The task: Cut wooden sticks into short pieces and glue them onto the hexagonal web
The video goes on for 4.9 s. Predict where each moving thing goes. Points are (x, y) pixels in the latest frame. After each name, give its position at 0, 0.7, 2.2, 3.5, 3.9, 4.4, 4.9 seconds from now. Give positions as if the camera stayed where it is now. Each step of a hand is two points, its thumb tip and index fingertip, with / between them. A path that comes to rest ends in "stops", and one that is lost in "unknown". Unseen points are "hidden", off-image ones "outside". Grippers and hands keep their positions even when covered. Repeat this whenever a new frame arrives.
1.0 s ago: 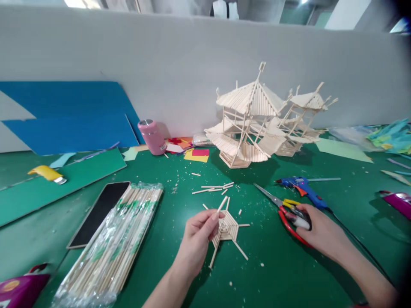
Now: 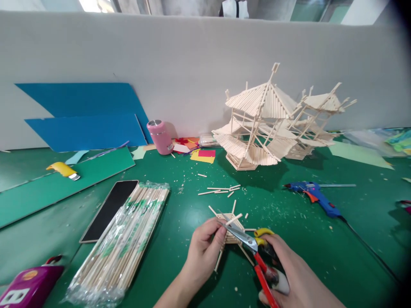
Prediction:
red and yellow scissors: (257, 248) (259, 258) stops
wooden stick: (230, 222) (234, 230) (236, 231) (238, 235) (237, 234) stops
left hand: (227, 227)/(234, 236) (231, 235)/(237, 247) (234, 235)/(236, 241) (235, 241)/(237, 247) (233, 240)/(235, 244) (230, 237)/(231, 248) (230, 240)/(233, 248)
right hand: (268, 289)/(258, 239) (268, 289)/(257, 255) (269, 286)/(257, 255) (268, 284)/(262, 258) (269, 284)/(264, 262) (269, 277)/(263, 260) (265, 276)/(259, 257)

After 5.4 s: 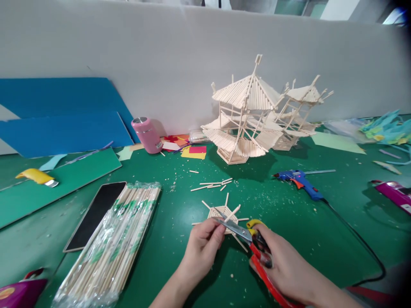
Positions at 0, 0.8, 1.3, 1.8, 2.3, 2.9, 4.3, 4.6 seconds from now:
red and yellow scissors: (253, 240) (256, 248) (252, 242) (254, 249) (252, 244) (255, 247) (281, 214) (281, 214)
left hand: (226, 226)/(228, 235) (227, 229)/(232, 239) (223, 225)/(226, 234) (226, 229)/(227, 238) (223, 227)/(227, 232) (226, 229)/(227, 231) (223, 232)/(228, 237) (220, 233)/(227, 239)
right hand: (255, 257)/(254, 247) (259, 265)/(258, 257) (251, 264)/(251, 247) (259, 272)/(256, 261) (251, 271)/(251, 251) (260, 268)/(257, 260) (234, 227)/(237, 234) (235, 228)/(239, 237)

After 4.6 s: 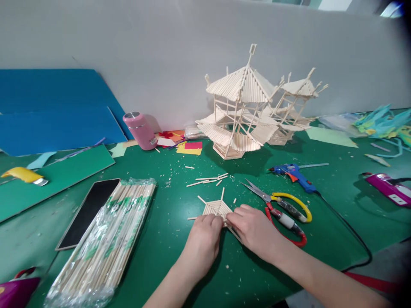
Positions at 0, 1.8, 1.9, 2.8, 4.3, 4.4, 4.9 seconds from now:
blue hot glue gun: (292, 173) (292, 174) (292, 175) hidden (244, 235) stops
wooden stick: (225, 220) (207, 200) (207, 202) hidden hidden hidden hidden
left hand: (215, 227)/(223, 233) (209, 203)/(209, 203) (209, 206)/(209, 205) (211, 218)/(215, 216) (214, 221)/(216, 221) stops
right hand: (230, 222)/(234, 230) (302, 181)/(305, 176) (302, 180)/(304, 178) unknown

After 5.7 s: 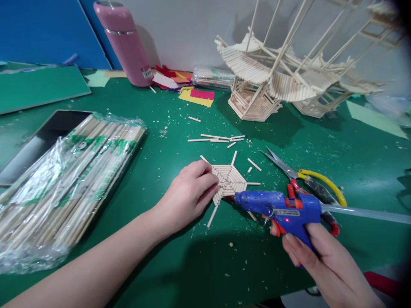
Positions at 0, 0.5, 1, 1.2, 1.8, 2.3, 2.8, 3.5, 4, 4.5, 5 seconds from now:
blue hot glue gun: (288, 210) (287, 212) (292, 213) (289, 214) (288, 214) (295, 214) (294, 215) (300, 217) (295, 215) (299, 216) (306, 217)
right hand: (287, 239)/(272, 217) (287, 240)/(271, 217) (290, 240)/(276, 223) (288, 241)/(274, 221) (286, 240)/(272, 217) (291, 239)/(277, 224) (292, 242)/(278, 224) (300, 248)/(287, 233) (291, 246)/(279, 222) (298, 247)/(285, 231) (306, 250)/(293, 233)

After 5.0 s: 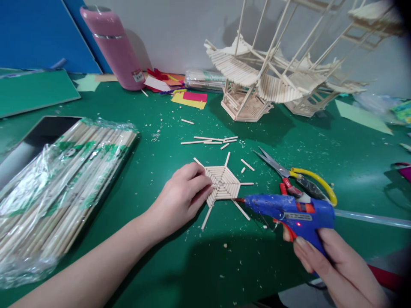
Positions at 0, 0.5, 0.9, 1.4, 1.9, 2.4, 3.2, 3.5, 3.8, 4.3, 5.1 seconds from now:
blue hot glue gun: (298, 215) (302, 222) (301, 221) (299, 194) (307, 156) (308, 159) stops
left hand: (211, 188)/(215, 188) (212, 188)/(214, 188) (211, 188)/(214, 188) (210, 188)/(214, 188) (212, 193)/(218, 190) (218, 203)/(224, 204) (209, 190)/(215, 190) (210, 190)/(214, 190) (210, 191)/(214, 190) (220, 199)/(216, 184) (217, 201)/(218, 182)
right hand: (298, 247)/(286, 231) (297, 254)/(286, 233) (294, 252)/(284, 233) (298, 223)/(294, 225) (318, 167)/(314, 162) (231, 203)/(222, 200) (235, 201)/(230, 204) (234, 202)/(228, 206) (233, 202)/(227, 206) (232, 201)/(232, 199) (244, 192)/(244, 186)

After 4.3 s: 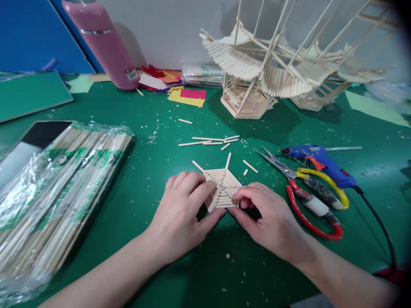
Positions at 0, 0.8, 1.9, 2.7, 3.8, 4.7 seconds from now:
left hand: (221, 206)/(217, 190) (218, 207)/(219, 188) (215, 206)/(218, 188) (217, 202)/(218, 183) (219, 204)/(221, 178) (204, 186)/(207, 176)
right hand: (235, 208)/(234, 206) (247, 199)/(248, 192) (225, 205)/(224, 193) (241, 208)/(231, 189) (238, 206)/(233, 176) (258, 192)/(255, 183)

